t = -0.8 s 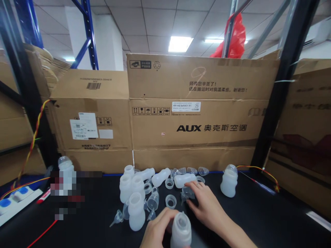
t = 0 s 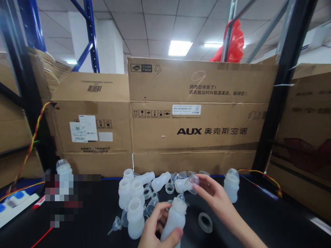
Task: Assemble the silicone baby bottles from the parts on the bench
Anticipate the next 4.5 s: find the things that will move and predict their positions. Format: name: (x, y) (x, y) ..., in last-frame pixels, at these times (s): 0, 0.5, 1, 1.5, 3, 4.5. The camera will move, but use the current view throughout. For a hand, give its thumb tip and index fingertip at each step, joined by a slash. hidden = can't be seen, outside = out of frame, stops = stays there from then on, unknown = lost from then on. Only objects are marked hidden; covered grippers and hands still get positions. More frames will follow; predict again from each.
silicone bottle with collar and nipple: (174, 222) (170, 223) (179, 223) (188, 222) (218, 188) (218, 188)
clear dome cap: (192, 183) (183, 203) (186, 207) (196, 192) (220, 175) (220, 175)
translucent screw collar: (171, 205) (171, 205) (171, 205) (171, 205) (176, 228) (177, 225)
clear silicone nipple: hidden hidden hidden (181, 203) (180, 203) (181, 223)
left hand: (180, 227)/(172, 209) (171, 220)/(173, 206) unknown
right hand: (194, 183)/(193, 177) (189, 208)/(181, 191) (192, 215)/(182, 198) (188, 191)/(190, 190) (182, 206)/(184, 208) outside/(174, 232)

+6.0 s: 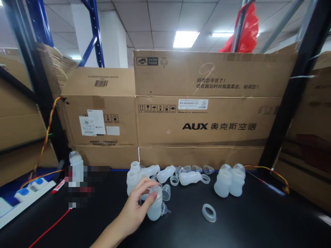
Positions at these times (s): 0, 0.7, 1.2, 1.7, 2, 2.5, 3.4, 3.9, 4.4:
silicone bottle body: (155, 204) (157, 211) (154, 208) (157, 212) (156, 216) (159, 222) (158, 219) (157, 221) (159, 224)
translucent screw collar: hidden hidden (166, 212) (170, 205) (169, 212) (173, 217) (171, 218) (170, 219) (171, 223)
clear silicone nipple: hidden hidden (174, 213) (177, 203) (176, 211) (180, 215) (177, 215) (177, 217) (177, 223)
left hand: (156, 193)/(160, 188) (154, 196)/(166, 198) (161, 214)/(161, 198) (164, 217)/(166, 200) (165, 223)/(164, 205) (167, 234)/(169, 207) (164, 234)/(164, 205) (171, 239)/(166, 209) (170, 239)/(169, 213)

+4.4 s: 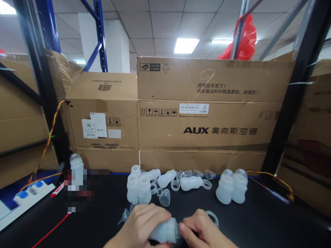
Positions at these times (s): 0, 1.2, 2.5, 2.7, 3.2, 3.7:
silicone bottle body: (160, 231) hidden (151, 203) (151, 204) (152, 209) (155, 222)
clear dome cap: (164, 198) (164, 198) (170, 195) (170, 195) (181, 195) (178, 214)
translucent screw collar: (172, 231) (176, 221) (160, 195) (160, 196) (162, 202) (168, 217)
clear silicone nipple: (179, 230) (185, 215) (165, 192) (165, 191) (169, 198) (176, 214)
right hand: (177, 230)/(196, 244) (187, 216)/(182, 215) (175, 211)/(162, 198) (177, 207)/(170, 195) (183, 199)/(179, 189) (180, 225)/(174, 208)

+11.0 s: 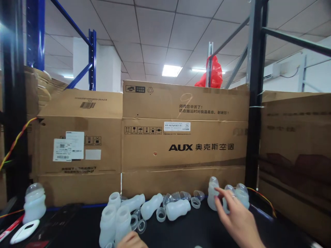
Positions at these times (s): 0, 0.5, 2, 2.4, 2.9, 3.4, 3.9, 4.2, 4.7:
translucent screw collar: (195, 203) (198, 210) (179, 228) (164, 247) outside outside outside outside outside
right hand: (216, 198)/(215, 190) (200, 216)/(202, 217) (183, 237)/(181, 220) outside outside (164, 247)/(159, 245) outside outside outside

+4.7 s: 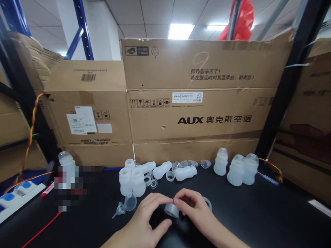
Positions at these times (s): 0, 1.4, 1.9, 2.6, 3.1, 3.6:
translucent screw collar: (172, 210) (171, 210) (168, 213) (165, 219) (172, 218) (178, 207)
clear silicone nipple: (172, 209) (171, 209) (168, 215) (165, 219) (171, 210) (175, 199)
left hand: (167, 220)/(172, 204) (171, 209)/(168, 209) (172, 213)/(164, 211) (169, 217)/(162, 215) (170, 224)/(167, 222) (142, 182)/(143, 175)
right hand: (172, 199)/(174, 206) (174, 202)/(170, 199) (169, 220)/(165, 213) (170, 233)/(163, 214) (177, 220)/(176, 222) (184, 207)/(175, 196)

